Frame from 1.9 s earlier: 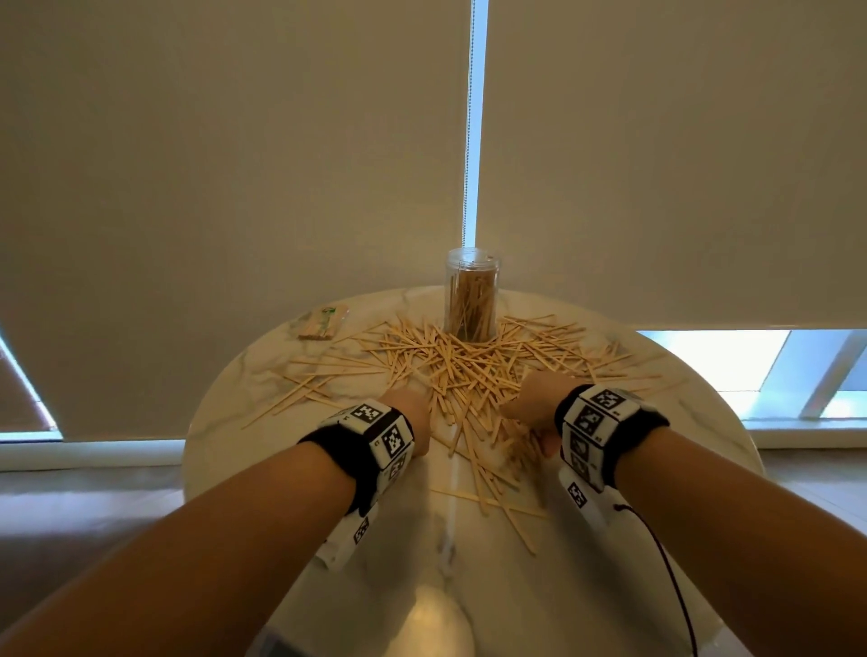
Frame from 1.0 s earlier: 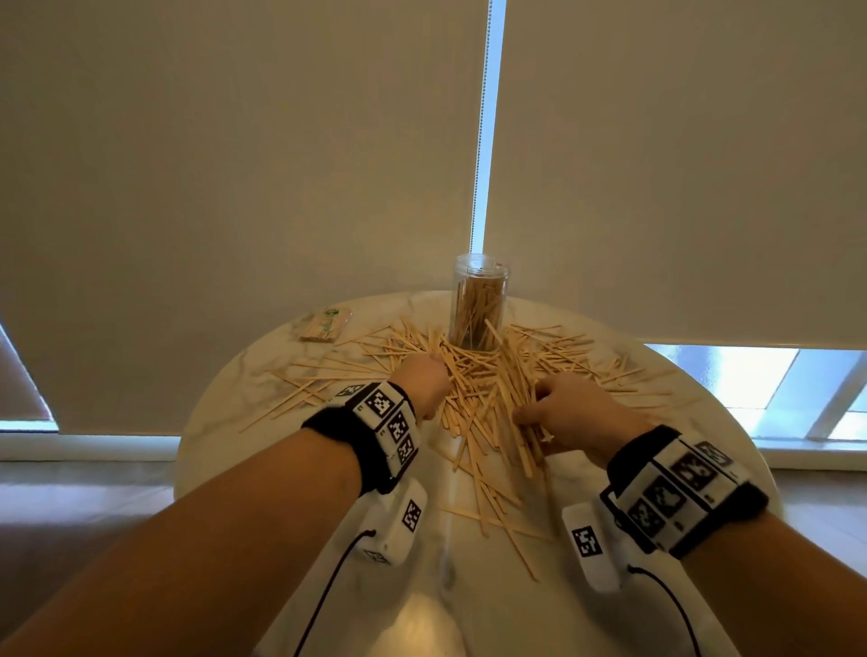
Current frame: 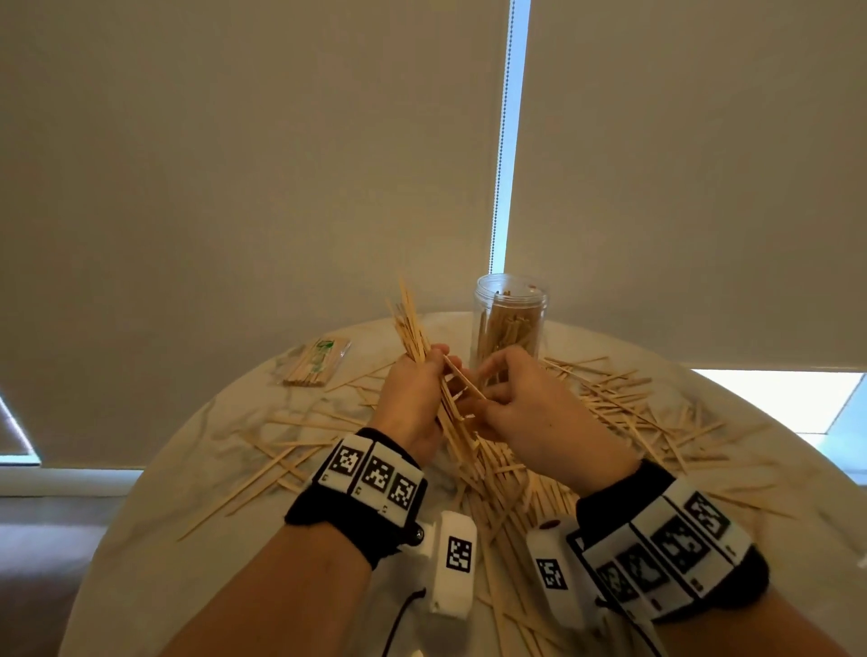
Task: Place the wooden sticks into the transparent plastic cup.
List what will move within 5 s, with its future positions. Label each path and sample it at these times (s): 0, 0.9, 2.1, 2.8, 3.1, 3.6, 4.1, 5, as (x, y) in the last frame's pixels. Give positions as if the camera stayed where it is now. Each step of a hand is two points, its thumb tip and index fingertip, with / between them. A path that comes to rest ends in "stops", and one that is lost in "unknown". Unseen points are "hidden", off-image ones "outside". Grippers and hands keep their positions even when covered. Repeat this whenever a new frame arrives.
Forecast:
bundle of wooden sticks: (436, 382) (556, 358) (511, 368) (453, 348) (481, 363) (513, 355) (542, 369) (559, 353)
left hand: (433, 350)/(447, 351) (577, 361)/(580, 408) (549, 365)/(547, 396) (490, 328)/(507, 355) (407, 271)/(436, 281) (425, 250)/(449, 264) (552, 308)/(564, 348) (553, 331)/(537, 348)
right hand: (470, 400)/(473, 379) (554, 263)/(549, 221) (502, 305)/(479, 286) (473, 388)/(462, 371) (504, 394)/(514, 413) (523, 386)/(535, 398) (530, 396)/(538, 388) (561, 297)/(576, 353)

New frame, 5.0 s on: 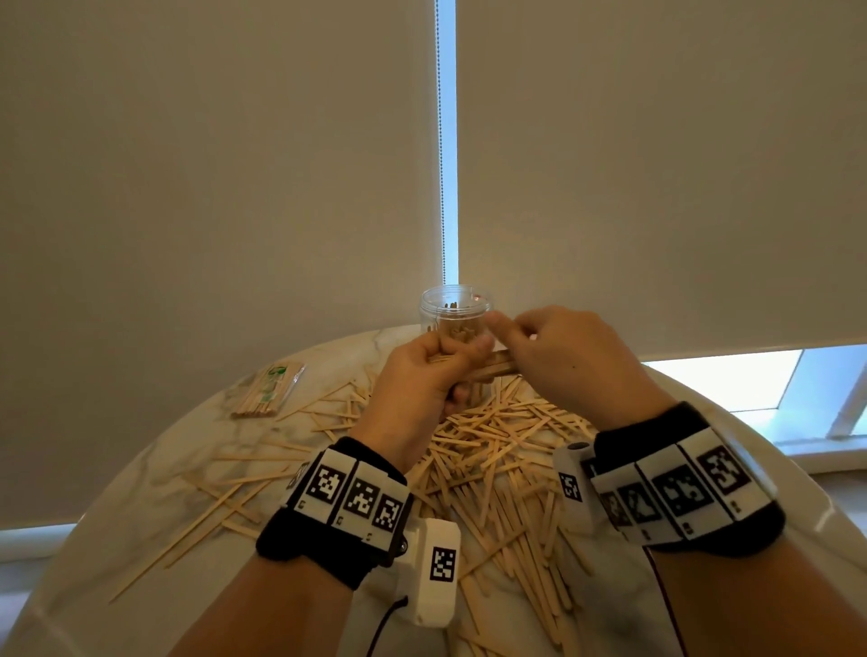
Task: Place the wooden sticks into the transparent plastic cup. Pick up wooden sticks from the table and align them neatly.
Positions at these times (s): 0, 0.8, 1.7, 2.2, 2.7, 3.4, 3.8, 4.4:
bundle of wooden sticks: (493, 363) (467, 277) (461, 328) hidden hidden hidden hidden hidden
bundle of wooden sticks: hidden hidden hidden hidden (536, 561) (528, 598) (552, 582) (527, 496)
left hand: (485, 341)/(471, 360) (493, 326)/(409, 284) (447, 350)/(422, 292) (465, 353)/(404, 304) (230, 486)/(199, 468) (387, 531)/(334, 486) (362, 512)/(358, 503) (401, 404)/(378, 444)
right hand: (489, 307)/(511, 361) (467, 242)/(495, 247) (442, 303)/(456, 299) (436, 277)/(447, 290) (470, 503)/(535, 506) (476, 552)/(507, 537) (516, 545)/(522, 525) (508, 505)/(532, 516)

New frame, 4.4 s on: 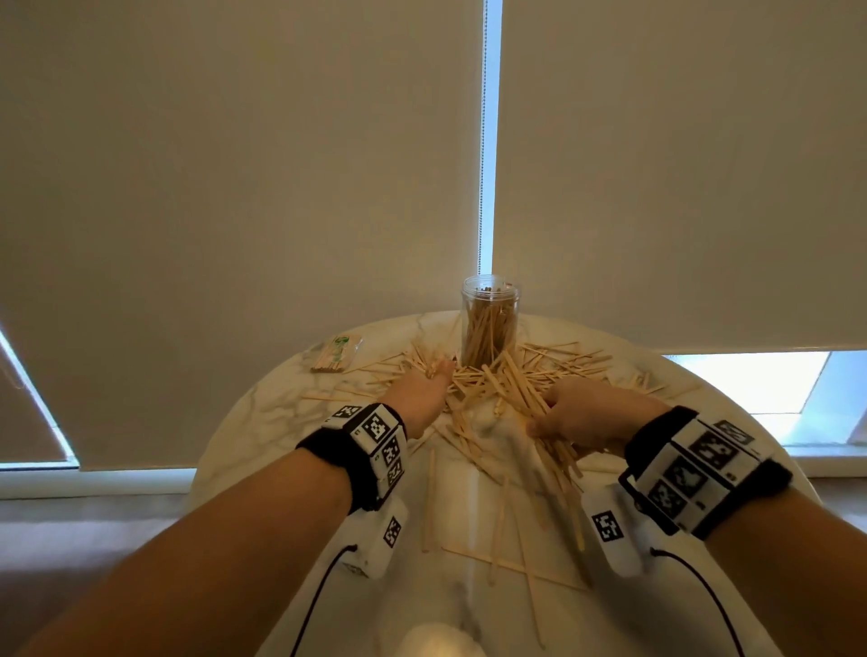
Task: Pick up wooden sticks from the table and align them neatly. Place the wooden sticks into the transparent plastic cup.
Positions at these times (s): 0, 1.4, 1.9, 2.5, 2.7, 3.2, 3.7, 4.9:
bundle of wooden sticks: (539, 420) (444, 306) (457, 296) (488, 319) (488, 318) (502, 329) (482, 323) (497, 307)
left hand: (452, 355)/(430, 388) (442, 272)/(452, 292) (482, 294)/(509, 306) (444, 267)/(472, 272) (433, 261)/(447, 260) (485, 269)/(499, 304) (474, 288)/(465, 327) (498, 313)/(468, 281)
right hand: (526, 424)/(543, 435) (459, 357)/(468, 370) (468, 317)/(464, 320) (478, 343)/(499, 365) (481, 343)/(498, 363) (499, 352)/(521, 357) (489, 316)/(505, 327) (481, 292)/(481, 284)

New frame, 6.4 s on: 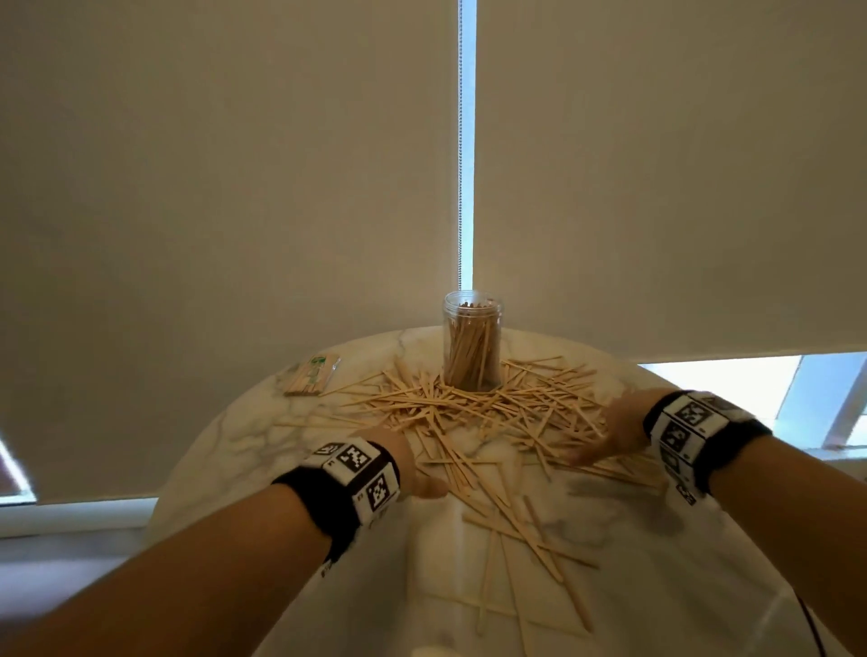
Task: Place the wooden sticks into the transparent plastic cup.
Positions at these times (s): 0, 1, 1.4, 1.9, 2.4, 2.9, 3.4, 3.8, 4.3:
bundle of wooden sticks: hidden (539, 469) (538, 464) (532, 440) (464, 403) (434, 388) (423, 384) (449, 387) (468, 376)
left hand: (451, 483)/(386, 485) (470, 462)/(444, 455) (446, 478)/(437, 467) (427, 456)/(421, 461) (446, 392)/(455, 401) (453, 382)/(451, 399) (437, 371)/(439, 376) (453, 382)/(465, 383) (490, 404)/(488, 369)
right hand: (563, 456)/(616, 433) (537, 483)/(551, 464) (548, 482)/(559, 468) (531, 452)/(542, 463) (469, 428)/(465, 439) (450, 428)/(447, 440) (450, 420)/(457, 408) (466, 365)/(472, 352) (447, 371)/(454, 365)

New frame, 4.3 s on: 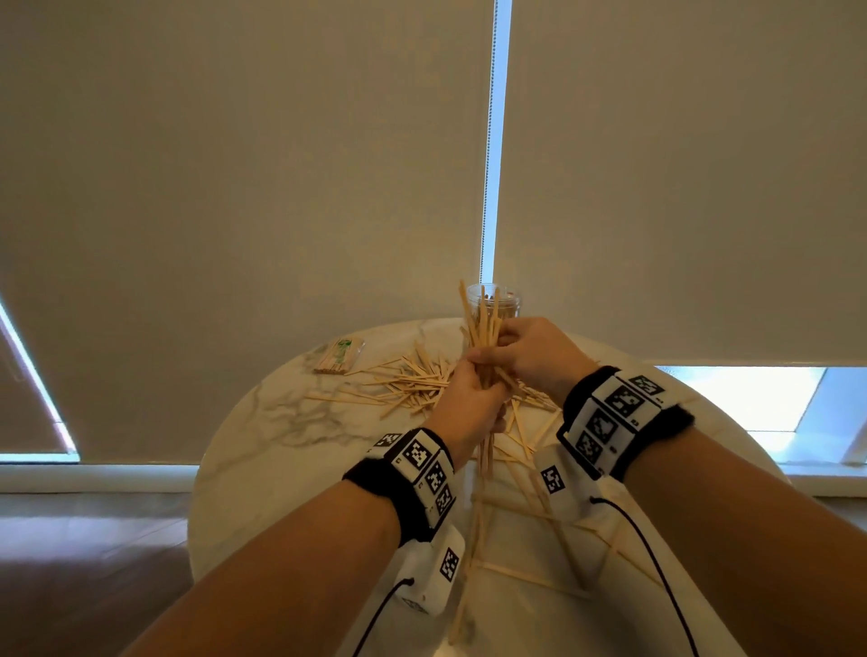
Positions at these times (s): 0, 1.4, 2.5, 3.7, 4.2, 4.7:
bundle of wooden sticks: (486, 359) (510, 366) (463, 341) (481, 386) (499, 385) (496, 327)
left hand: (505, 385)/(505, 354) (536, 362)/(526, 393) (503, 355)/(500, 357) (476, 334)/(465, 374) (483, 341)/(462, 388) (448, 310)/(453, 336)
right hand: (467, 353)/(474, 348) (510, 292)/(497, 297) (489, 392)/(477, 403) (477, 395)/(502, 398) (488, 404)/(513, 393) (503, 313)/(527, 341)

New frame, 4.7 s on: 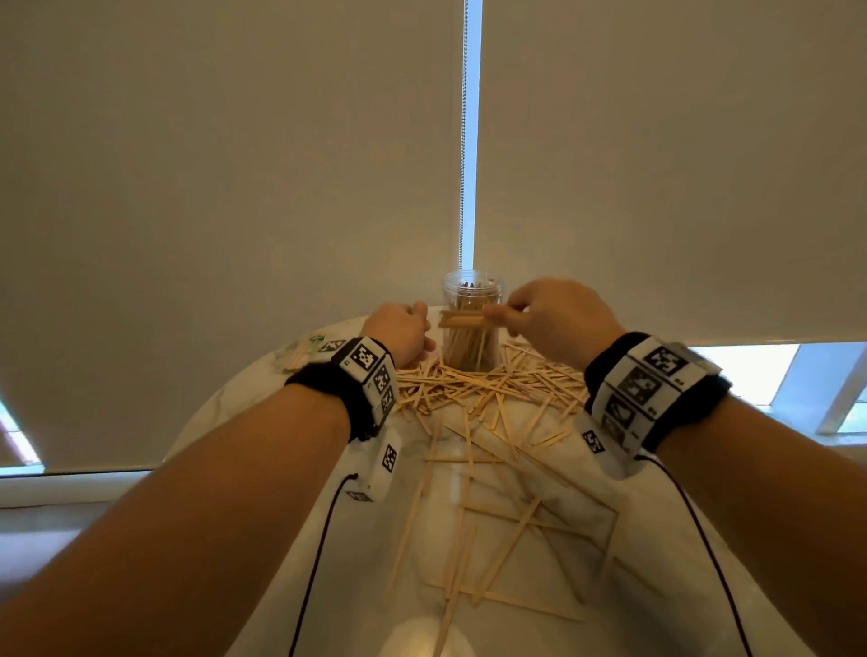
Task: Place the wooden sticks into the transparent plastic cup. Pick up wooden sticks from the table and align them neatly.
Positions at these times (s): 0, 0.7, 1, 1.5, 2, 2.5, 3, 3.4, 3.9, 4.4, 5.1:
bundle of wooden sticks: (477, 320) (470, 295) (474, 307) (475, 313) hidden hidden hidden hidden hidden hidden hidden
small bunch of wooden sticks: hidden hidden hidden hidden hidden hidden (501, 417) (443, 410) (394, 370) (345, 394) (401, 411)
small bunch of wooden sticks: hidden hidden hidden hidden hidden (514, 530) (514, 530) (514, 530) (514, 530) (493, 512) (525, 458)
left hand: (424, 302)/(431, 330) (482, 316)/(440, 277) (476, 319)/(446, 281) (467, 321)/(447, 281) (462, 351)/(431, 349) (425, 532)/(393, 533) (417, 403)/(415, 434) (450, 376)/(466, 411) (410, 361)/(418, 397) (357, 388)/(358, 375) (403, 383)/(420, 411)
right hand: (483, 304)/(511, 335) (461, 280)/(481, 275) (471, 279)/(465, 284) (465, 279)/(454, 284) (472, 280)/(482, 285) (533, 478)/(572, 480) (504, 426)/(507, 434) (468, 428)/(467, 433) (506, 502)/(593, 546) (477, 529)/(513, 520) (516, 464)/(525, 468)

